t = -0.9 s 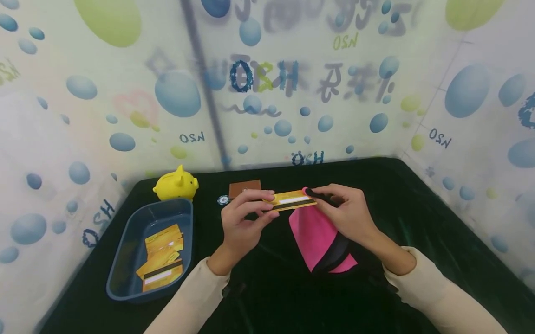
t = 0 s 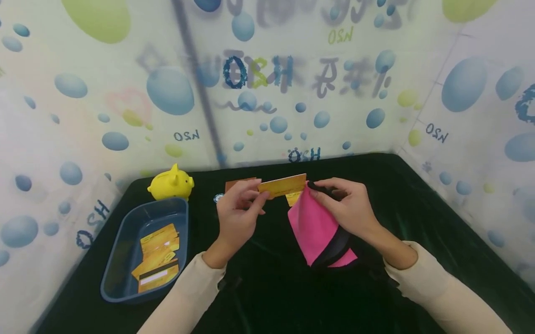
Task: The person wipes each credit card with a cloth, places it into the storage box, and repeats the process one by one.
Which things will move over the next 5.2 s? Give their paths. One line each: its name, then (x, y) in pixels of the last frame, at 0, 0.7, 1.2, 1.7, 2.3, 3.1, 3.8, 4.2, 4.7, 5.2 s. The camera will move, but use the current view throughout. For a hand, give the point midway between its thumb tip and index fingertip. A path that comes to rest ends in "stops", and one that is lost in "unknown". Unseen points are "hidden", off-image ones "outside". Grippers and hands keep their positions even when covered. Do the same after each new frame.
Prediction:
gold credit card: (283, 186) (283, 188) (281, 187) (278, 199) (277, 205) (276, 204) (274, 199) (275, 199) (275, 201) (275, 203)
pink and black cloth: (318, 230) (318, 226) (319, 225) (317, 231) (314, 233) (305, 235) (301, 238) (299, 241) stops
left hand: (261, 189) (270, 199) (268, 199) (266, 204) (268, 206) (273, 205) (273, 203) (274, 205) stops
right hand: (308, 190) (308, 188) (308, 188) (305, 194) (303, 197) (287, 205) (282, 210) (279, 212) (278, 209) (278, 207)

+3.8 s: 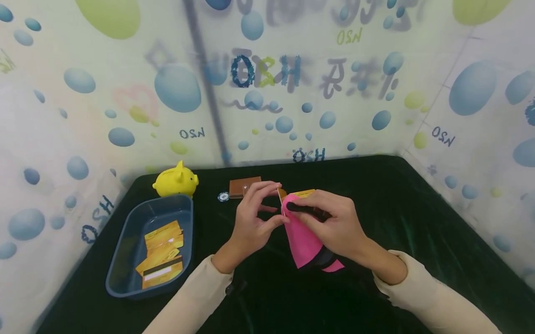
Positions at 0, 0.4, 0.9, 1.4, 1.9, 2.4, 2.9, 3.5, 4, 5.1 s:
gold credit card: (282, 199) (283, 198) (282, 200) (283, 202) (285, 212) (291, 215) (296, 223) (295, 226) (296, 227) (260, 205)
left hand: (280, 202) (281, 204) (281, 205) (282, 207) (284, 213) (288, 217) (293, 231) (290, 236) (283, 241) (240, 205)
right hand: (289, 210) (286, 211) (286, 208) (286, 207) (288, 205) (291, 205) (295, 207) (297, 202) stops

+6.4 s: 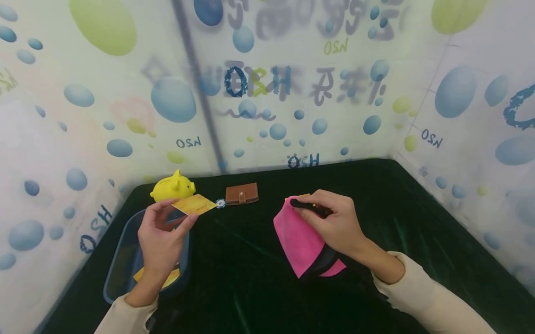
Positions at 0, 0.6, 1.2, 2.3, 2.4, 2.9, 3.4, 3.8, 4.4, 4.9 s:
gold credit card: (194, 205) (173, 207) (163, 210) (163, 244) stops
pink and black cloth: (304, 241) (302, 243) (302, 244) (304, 244) (305, 244) (308, 243) (313, 240) (322, 238) (330, 236) (332, 235)
left hand: (178, 208) (159, 207) (152, 211) (182, 211) (189, 211) (215, 210) (238, 210) (255, 209) (271, 204) (277, 202)
right hand: (292, 207) (289, 207) (289, 209) (292, 209) (293, 209) (298, 206) (308, 203) (319, 202) (327, 200) (330, 200)

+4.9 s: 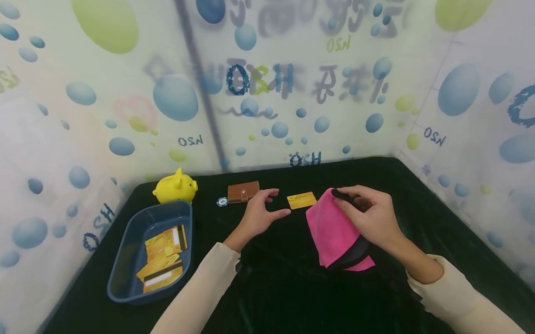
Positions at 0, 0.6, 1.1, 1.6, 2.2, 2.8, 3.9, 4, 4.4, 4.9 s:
left hand: (279, 200) (283, 200) (286, 199) (286, 199) (287, 202) (285, 204) (287, 200) (288, 200) (293, 199) (298, 199)
right hand: (333, 198) (333, 200) (334, 202) (335, 201) (337, 201) (336, 202) (330, 203) (330, 203) (328, 203) (322, 203)

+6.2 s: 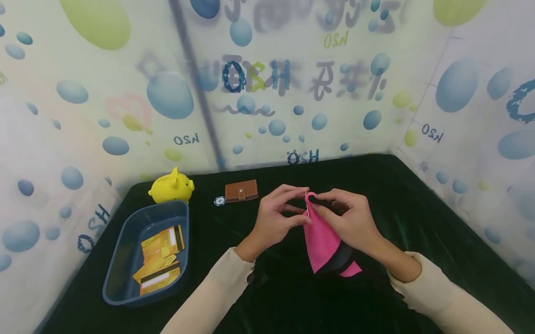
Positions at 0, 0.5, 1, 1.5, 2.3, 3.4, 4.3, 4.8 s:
gold credit card: (308, 206) (309, 208) (310, 212) (309, 212) (306, 210) (300, 202) (297, 197) (298, 194)
left hand: (304, 206) (306, 207) (310, 215) (309, 214) (305, 217) (290, 209) (279, 197) (277, 190)
right hand: (310, 205) (311, 201) (313, 203) (311, 204) (313, 201) (317, 197) stops

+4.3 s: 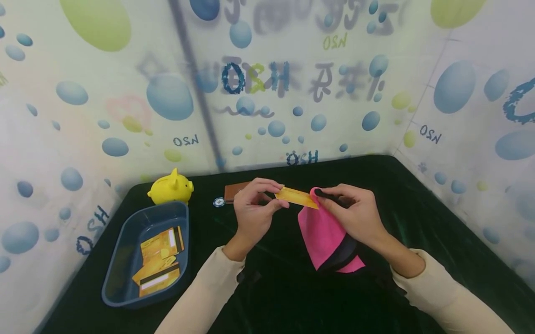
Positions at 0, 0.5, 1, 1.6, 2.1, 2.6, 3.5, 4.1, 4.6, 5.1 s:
gold credit card: (297, 198) (298, 195) (289, 183) (297, 182) (282, 180) (286, 189) (291, 190) (293, 191) (297, 201) (299, 206)
pink and black cloth: (326, 235) (326, 234) (328, 230) (329, 228) (327, 222) (322, 224) (315, 226) (314, 229) (316, 232) (317, 235)
left hand: (278, 198) (277, 191) (272, 179) (282, 186) (270, 180) (281, 186) (290, 188) (291, 191) (295, 198) (298, 204)
right hand: (316, 198) (318, 195) (321, 192) (321, 190) (322, 183) (315, 186) (304, 193) (298, 198) stops

